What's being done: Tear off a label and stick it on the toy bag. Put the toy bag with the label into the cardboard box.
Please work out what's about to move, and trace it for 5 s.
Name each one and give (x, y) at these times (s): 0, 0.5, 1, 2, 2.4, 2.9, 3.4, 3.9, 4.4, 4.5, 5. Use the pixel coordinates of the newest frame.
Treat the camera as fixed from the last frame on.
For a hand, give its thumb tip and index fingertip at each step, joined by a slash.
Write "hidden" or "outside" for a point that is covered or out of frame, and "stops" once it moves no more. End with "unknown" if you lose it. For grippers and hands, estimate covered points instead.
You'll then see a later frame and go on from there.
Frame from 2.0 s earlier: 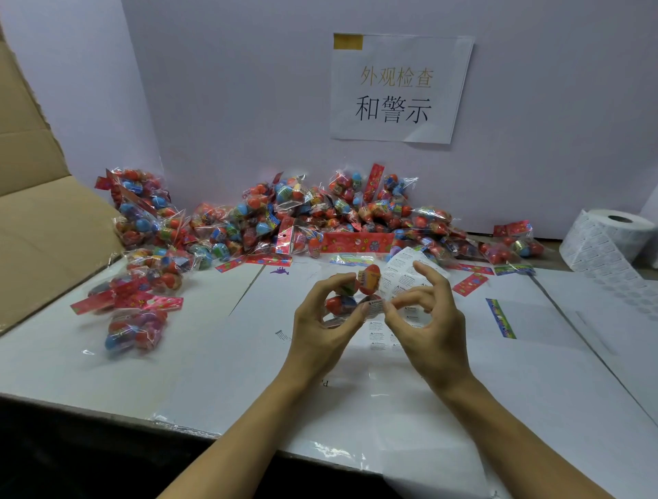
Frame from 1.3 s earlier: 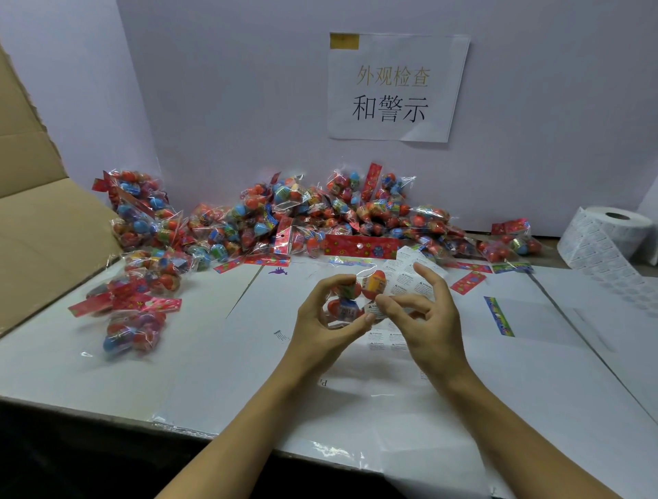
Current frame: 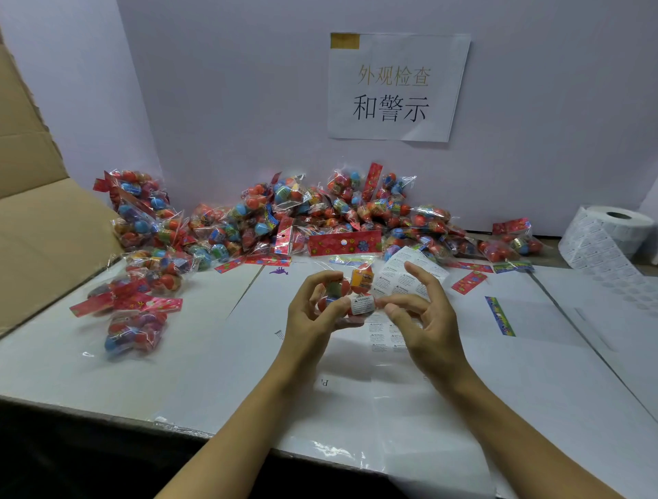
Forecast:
clear bag of toy eggs with red header: hidden hidden hidden hidden hidden hidden hidden (265, 253) (268, 252) (268, 256) (257, 299)
small purple dinosaur cutout: (279, 272) (279, 272) (279, 272) (279, 272) (279, 272) (279, 272) (279, 272) (278, 273) (277, 275) (277, 276) (245, 343)
left hand: (351, 296)/(346, 273) (372, 311)/(355, 274) (359, 303)/(355, 275) unknown

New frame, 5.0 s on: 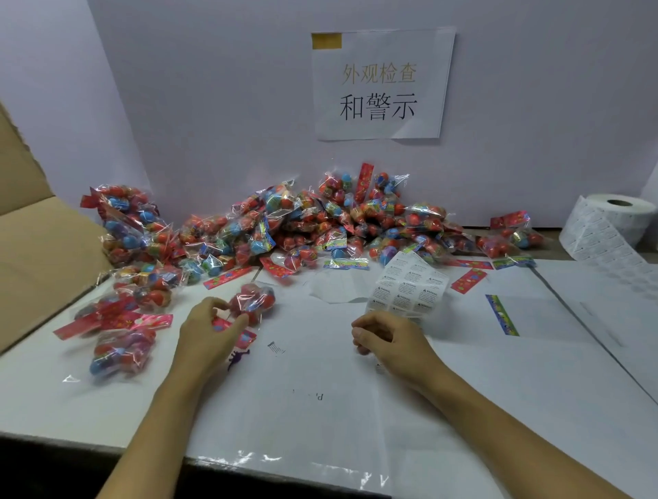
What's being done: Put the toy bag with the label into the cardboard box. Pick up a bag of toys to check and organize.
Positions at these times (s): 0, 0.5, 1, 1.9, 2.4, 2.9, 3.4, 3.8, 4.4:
clear bag of toy eggs with red header: (248, 311) (276, 307) (304, 313) (343, 304) (348, 324) (361, 336) (363, 330) (376, 304) (356, 281)
left hand: (247, 318)/(235, 313) (261, 313)/(259, 281) (294, 276)/(289, 247) (301, 264)/(338, 284) (346, 308)/(354, 309) (356, 318)/(362, 325) (357, 309)/(361, 311) (361, 327)/(365, 318) (348, 308)/(350, 298)
right hand: (355, 331)/(353, 331) (354, 331)/(353, 331) (365, 326)/(364, 327) (361, 320)/(359, 331) (379, 301)/(374, 322) (364, 321)/(361, 330) (365, 312)/(365, 322) (391, 289)/(379, 300) (377, 308)/(375, 294)

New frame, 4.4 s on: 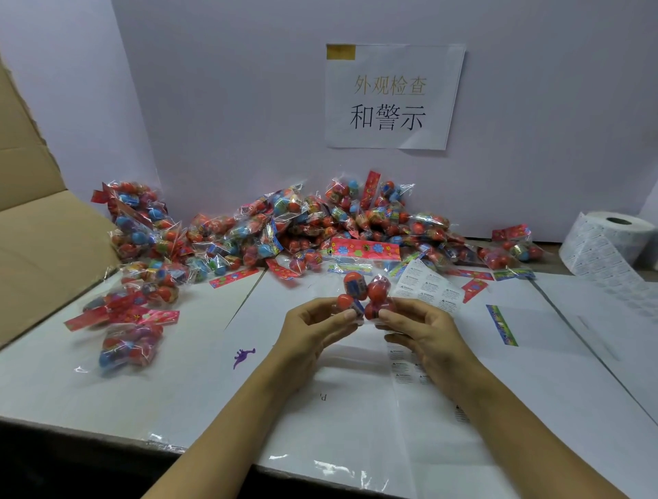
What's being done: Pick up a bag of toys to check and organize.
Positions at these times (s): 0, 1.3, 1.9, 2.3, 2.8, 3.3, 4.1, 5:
clear bag of toy eggs with red header: (364, 285) (364, 288) (362, 292) (362, 289) (359, 283) (360, 278) (357, 274) (382, 310)
left hand: (354, 311)/(356, 302) (366, 316)/(360, 314) (369, 324)/(363, 313) (368, 323)/(363, 314) (356, 318)/(357, 314) (345, 309)/(358, 302) (341, 307)/(346, 302) (357, 329)/(360, 331)
right hand: (383, 313)/(380, 299) (376, 320)/(375, 299) (370, 320)/(374, 297) (369, 315)/(369, 336) (373, 309)/(362, 326) (388, 295)/(359, 309) (388, 298)/(386, 307) (399, 294)/(388, 293)

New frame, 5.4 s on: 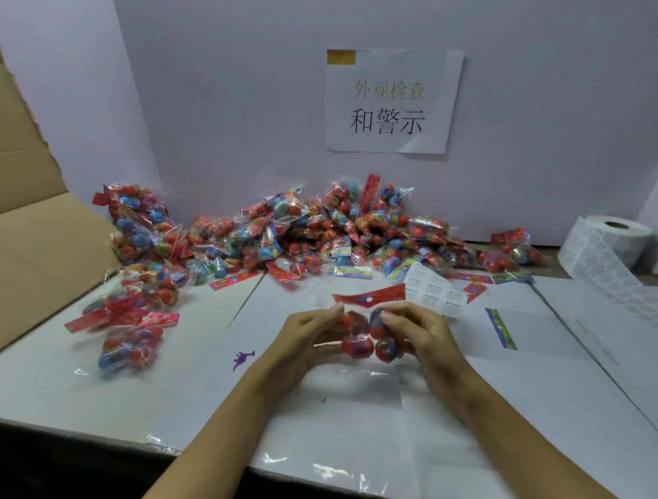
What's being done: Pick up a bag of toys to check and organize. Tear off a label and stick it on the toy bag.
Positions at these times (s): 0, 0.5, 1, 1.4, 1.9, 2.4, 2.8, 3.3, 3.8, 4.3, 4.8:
clear bag of toy eggs with red header: (370, 329) (365, 341) (370, 340) (345, 321) (330, 315) stops
strip of white labels: (435, 295) (435, 295) (435, 295) (435, 295) (414, 349) (411, 350) (381, 339) (378, 350) stops
left hand: (347, 303)/(359, 319) (359, 331)/(360, 331) (363, 330)/(361, 322) (347, 316)/(323, 289) (362, 327)/(346, 327) (383, 371)/(383, 355) (353, 350)/(370, 321) (366, 338)/(370, 319) (362, 349)/(366, 355) (370, 349)/(377, 350) (364, 339)/(366, 350)
right hand: (383, 316)/(374, 312) (365, 326)/(362, 332) (371, 324)/(368, 329) (398, 297)/(399, 293) (405, 338)/(405, 318) (441, 281)/(427, 278) (411, 299)/(413, 297) (371, 340)/(372, 327) (359, 346)/(361, 335) (368, 342)/(366, 341) (364, 343)/(365, 337)

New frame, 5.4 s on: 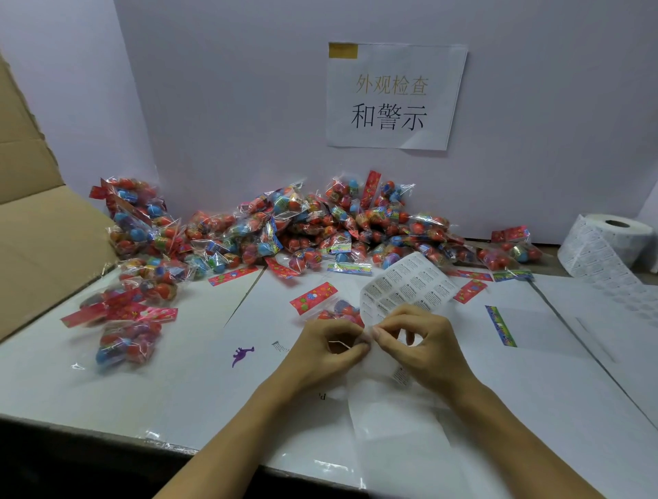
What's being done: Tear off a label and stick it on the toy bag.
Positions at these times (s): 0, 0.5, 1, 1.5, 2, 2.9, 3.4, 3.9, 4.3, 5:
clear bag of toy eggs with red header: (332, 311) (332, 311) (332, 311) (332, 311) (332, 311) (371, 318) (369, 332) (381, 321) (375, 319) (350, 292)
strip of white labels: (385, 355) (405, 364) stops
small white label: (368, 332) (394, 294) (363, 317) (400, 269) (401, 254) (452, 245) (445, 247) (462, 249) (468, 252) (374, 319)
left hand: (364, 340)/(370, 336) (343, 301)/(349, 318) (364, 318)/(373, 332) (340, 328)/(340, 294) (335, 319)/(319, 305) (362, 310)/(346, 285) (363, 324)/(360, 322) (380, 357)/(356, 275) (375, 349)/(377, 306) (370, 331)/(356, 288)
right hand: (372, 331)/(372, 334) (399, 300)/(410, 285) (365, 330)/(365, 317) (389, 310)/(393, 276) (378, 318)/(403, 260) (383, 318)/(447, 250) (376, 319)/(438, 254) (390, 307)/(460, 254) (418, 287)/(465, 259) (381, 314)/(384, 319)

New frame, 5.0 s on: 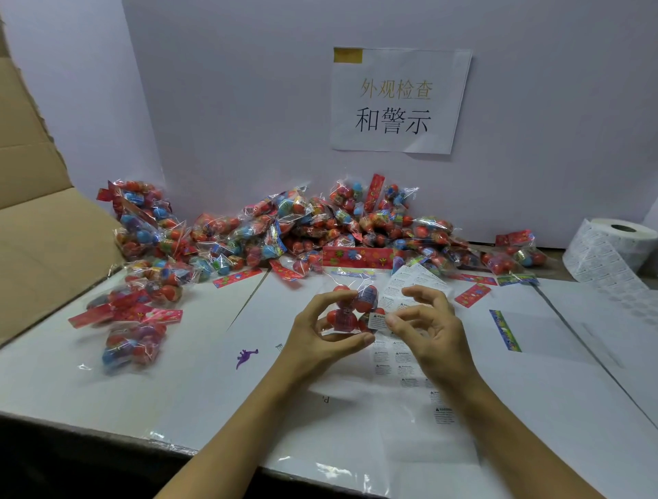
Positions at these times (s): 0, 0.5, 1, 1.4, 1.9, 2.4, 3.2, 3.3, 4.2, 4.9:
clear bag of toy eggs with red header: (355, 296) (359, 297) (352, 296) (351, 295) (351, 295) (351, 296) (356, 303) (356, 302) (365, 298) (436, 369)
small white label: (378, 322) (376, 325) (373, 324) (374, 321) (370, 318) (369, 322) (366, 336) (366, 335) (381, 329) (475, 360)
left hand: (373, 335)/(361, 292) (370, 329)/(360, 293) (367, 322)/(356, 298) (363, 319)/(351, 298) (371, 325)/(352, 293) (368, 323)/(355, 295) (359, 321)/(355, 309) (359, 323)/(356, 308) (361, 316)/(340, 263) (379, 327)/(394, 338)
right hand: (385, 318)/(387, 323) (382, 320)/(385, 326) (379, 320)/(382, 321) (406, 316)/(411, 326) (374, 325)/(374, 327) (378, 327)/(376, 335) (373, 328)/(371, 346) (375, 329)/(371, 346) (385, 314)/(385, 309) (462, 345)/(453, 354)

